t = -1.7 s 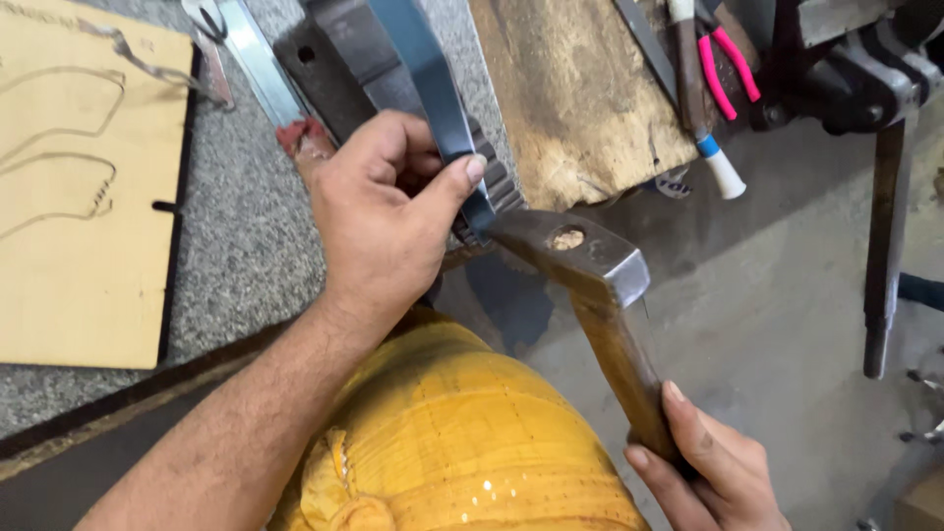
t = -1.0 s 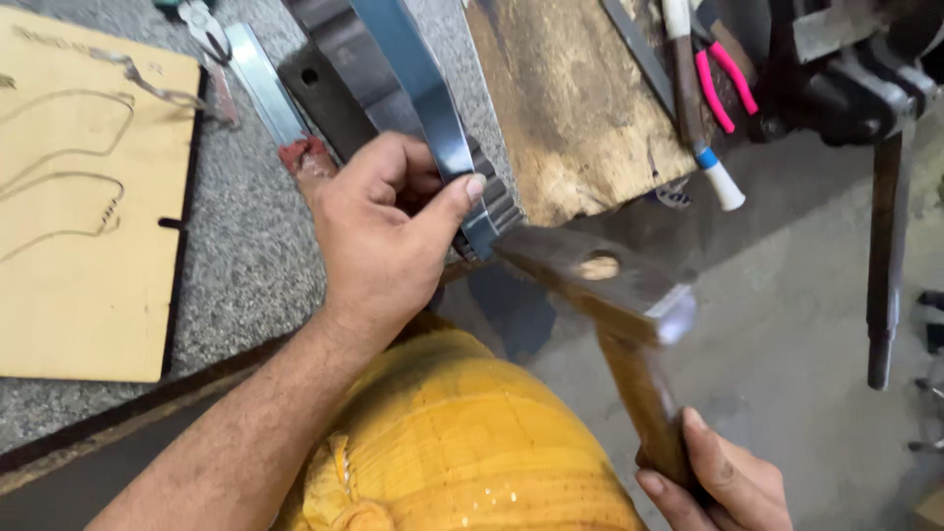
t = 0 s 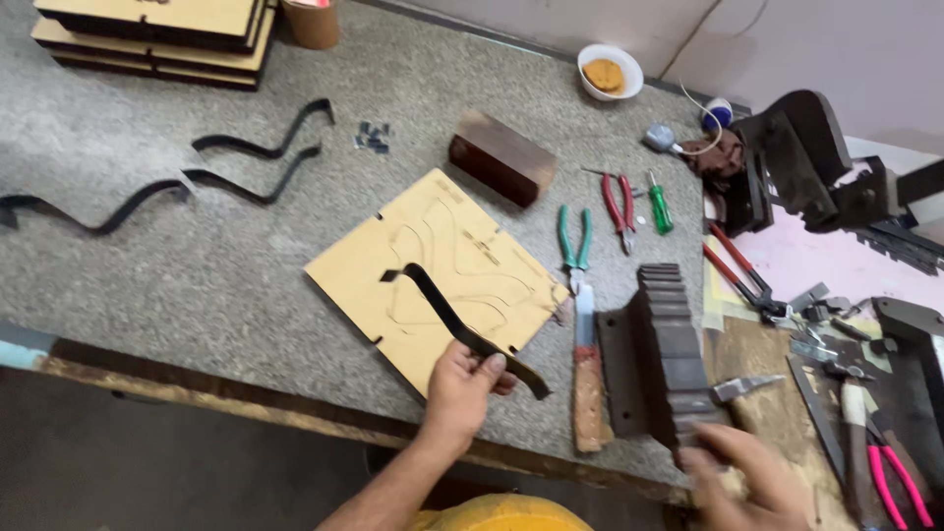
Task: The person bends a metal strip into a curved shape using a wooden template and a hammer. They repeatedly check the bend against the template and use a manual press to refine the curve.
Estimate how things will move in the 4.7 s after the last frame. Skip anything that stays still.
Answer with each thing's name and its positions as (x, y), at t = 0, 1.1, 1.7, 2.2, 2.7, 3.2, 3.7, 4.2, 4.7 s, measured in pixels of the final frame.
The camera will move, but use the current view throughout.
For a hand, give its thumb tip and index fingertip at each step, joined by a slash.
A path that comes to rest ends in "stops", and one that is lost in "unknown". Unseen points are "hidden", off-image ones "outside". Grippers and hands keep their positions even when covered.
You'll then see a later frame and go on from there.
bent blue steel strip: (459, 330) (405, 328) (404, 282) (414, 317) (412, 312) (412, 310) (438, 315) (345, 299) (353, 291)
left hand: (500, 361)/(498, 355) outside outside unknown
right hand: (686, 453)/(698, 423) (482, 333)/(485, 322) (480, 284)/(480, 271) (490, 314)/(491, 300) (487, 310)/(488, 297) (487, 310)/(490, 297) (487, 345)/(492, 314) (507, 344)/(509, 331) (488, 329)/(488, 314)

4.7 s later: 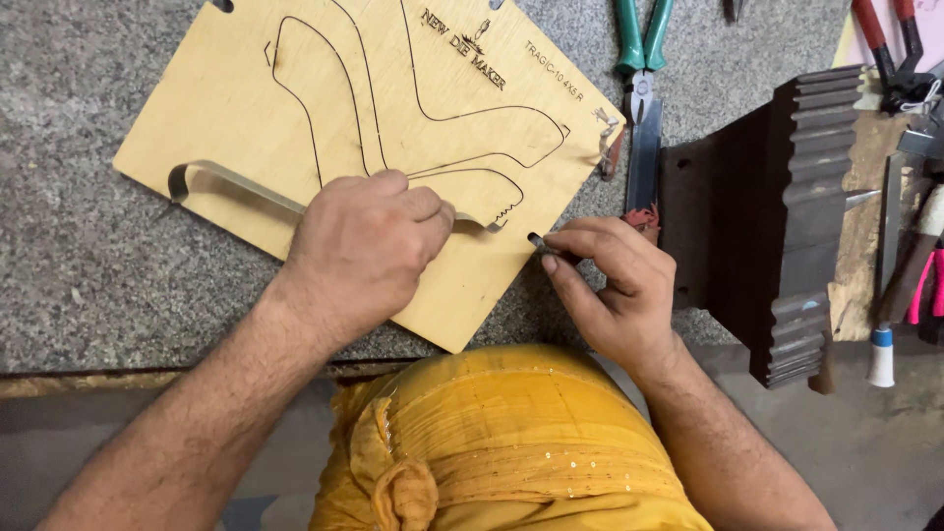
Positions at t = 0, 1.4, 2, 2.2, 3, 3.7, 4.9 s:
bent blue steel strip: (295, 207) (301, 224) (306, 219) (311, 213) (786, 272) (817, 267) (849, 279)
wooden-handled cross-peen hammer: (823, 369) (823, 369) (823, 369) (823, 369) (823, 369) (782, 269) (842, 500)
left hand: (424, 235)/(436, 221) (429, 244)/(427, 232) (431, 249)/(435, 237) (443, 244)/(445, 233) (798, 382)/(787, 372) (804, 347)/(788, 337) (830, 340)/(821, 333)
right hand: (552, 259)/(554, 239) (513, 245)/(514, 211) (495, 249)/(500, 217) (501, 244)/(502, 224) (804, 424)/(823, 375) (778, 332)/(808, 324) outside

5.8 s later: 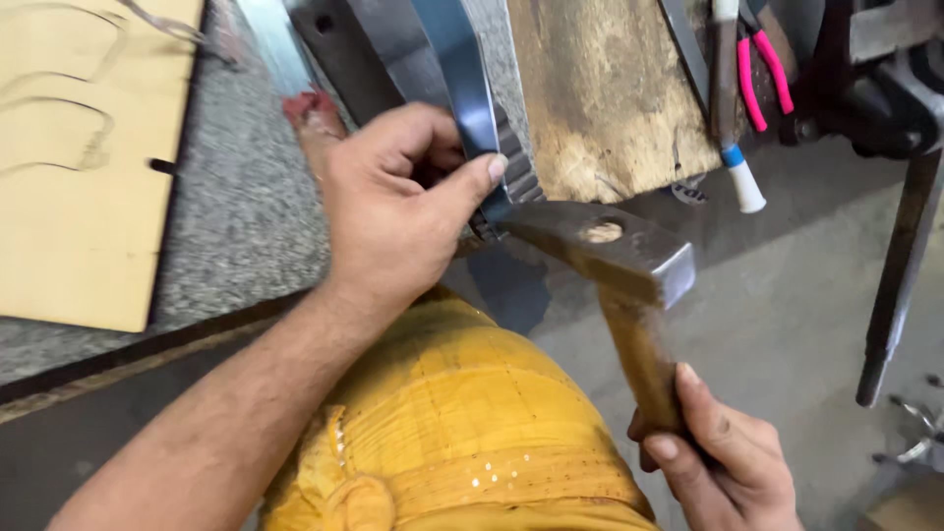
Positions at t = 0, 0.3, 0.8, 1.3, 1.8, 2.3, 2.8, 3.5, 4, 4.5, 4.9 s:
bent blue steel strip: (462, 74) (405, 70) outside outside outside outside outside outside outside (219, 269) (715, 43)
wooden-handled cross-peen hammer: (634, 332) (701, 209) (606, 193) stops
long metal press lever: (900, 280) hidden hidden hidden hidden hidden hidden hidden hidden hidden (812, 334)
left hand: (493, 169)/(472, 168) (476, 198)/(440, 202) (86, 232)/(84, 223) outside outside outside outside outside outside (311, 207)/(327, 168) (708, 84)/(702, 84)
right hand: (661, 443)/(701, 380) (682, 299)/(721, 252) (442, 282)/(445, 228) (151, 251)/(123, 234) (115, 211)/(84, 176) (85, 189)/(58, 153) (69, 186)/(39, 153) (79, 196)/(51, 168) (25, 178)/outside (646, 212)/(684, 178) (774, 354)/(837, 343)

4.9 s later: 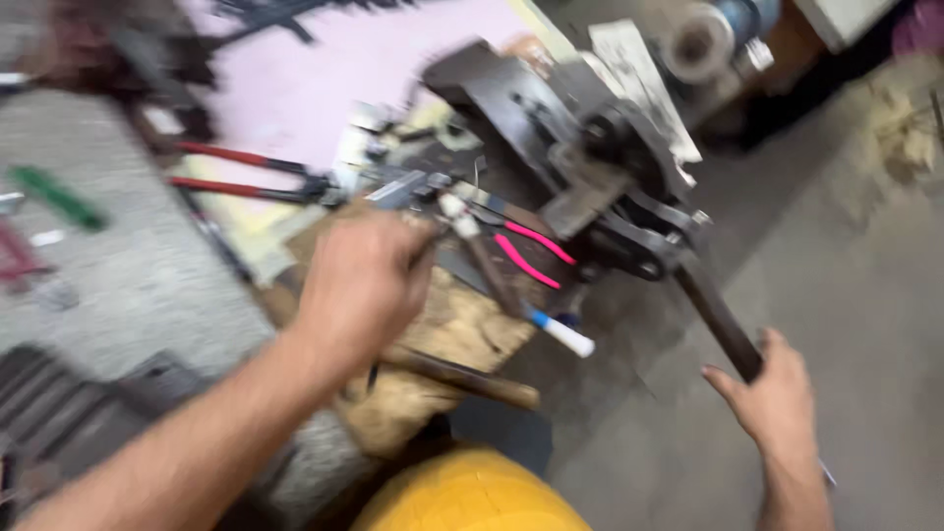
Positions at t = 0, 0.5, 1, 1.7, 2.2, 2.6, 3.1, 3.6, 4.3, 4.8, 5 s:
bent blue steel strip: (420, 221) (523, 108) (528, 107) hidden hidden hidden (504, 174) (451, 335) outside outside outside
long metal press lever: (733, 336) (741, 351) (778, 362) (780, 359) (777, 356) (764, 359) (724, 291) (755, 289) stops
left hand: (429, 252)/(431, 249) (512, 119)/(514, 117) (509, 118)/(523, 110) (504, 122)/(524, 106) (498, 127)/(524, 107) (492, 135)/(522, 113) (530, 164)/(543, 128) (453, 387)/(443, 339) outside outside outside
right hand: (707, 370)/(760, 338) (707, 347)/(745, 362) (731, 345)/(760, 363) (750, 359)/(767, 369) (759, 363)/(773, 369) (748, 368)/(759, 370) (694, 304)/(713, 274) (508, 301)/(516, 285) outside/(21, 525) (29, 509)/(11, 492) (31, 499)/(4, 487)

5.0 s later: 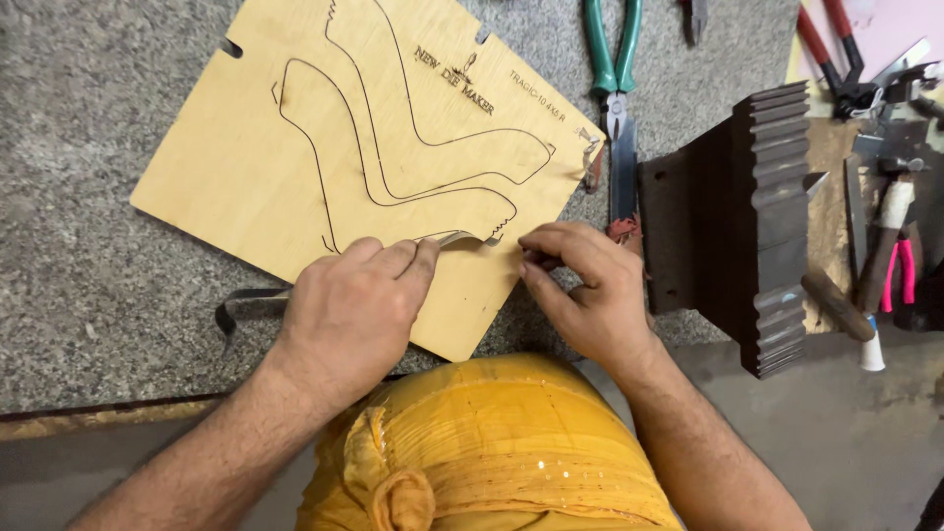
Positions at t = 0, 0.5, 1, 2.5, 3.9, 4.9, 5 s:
bent blue steel strip: (428, 240) (452, 241) (454, 240) (674, 379) (880, 394) (871, 395) (886, 401)
wooden-handled cross-peen hammer: (830, 299) (830, 299) (830, 299) (817, 278) (925, 478) (906, 452) (927, 461)
left hand: (405, 293)/(426, 242) (414, 291)/(433, 241) (416, 293)/(434, 240) (660, 402)/(661, 386) (868, 394)/(864, 389) (865, 396)/(861, 391) (876, 404)/(875, 397)
right hand: (527, 267)/(528, 244) (512, 261)/(510, 231) (506, 252)/(504, 237) (834, 304)/(875, 290) (916, 494)/outside (904, 479)/outside (917, 493)/outside

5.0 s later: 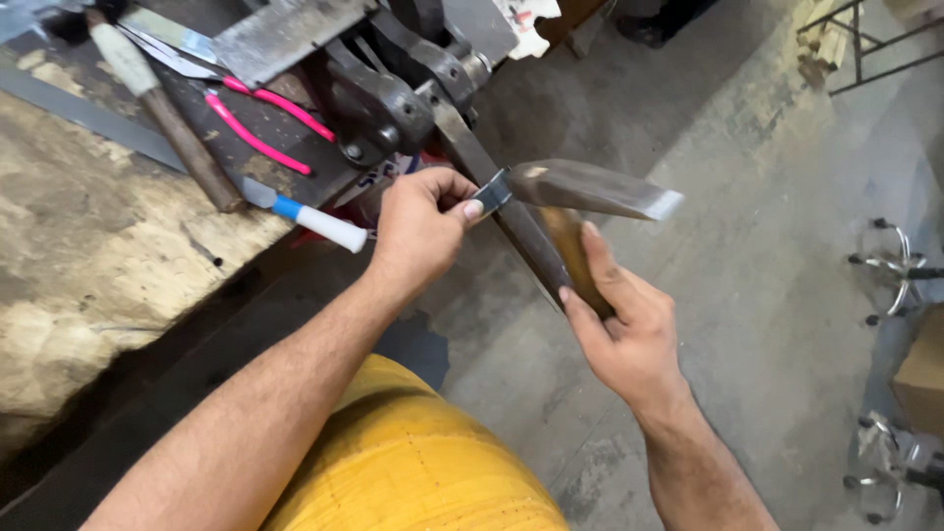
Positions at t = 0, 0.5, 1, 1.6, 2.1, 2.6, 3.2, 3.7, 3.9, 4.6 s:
bent blue steel strip: (491, 193) outside outside outside outside outside outside outside outside outside
wooden-handled cross-peen hammer: (568, 243) (358, 291) (38, 266) (38, 266) (38, 266) (38, 266) (38, 266) (38, 266) (154, 201) (29, 238)
left hand: (480, 206)/(477, 196) outside outside outside outside outside outside outside outside outside
right hand: (572, 298)/(595, 231) (364, 321)/(346, 242) (82, 215)/(60, 142) outside outside outside outside outside (162, 215)/(153, 144) (87, 282)/outside

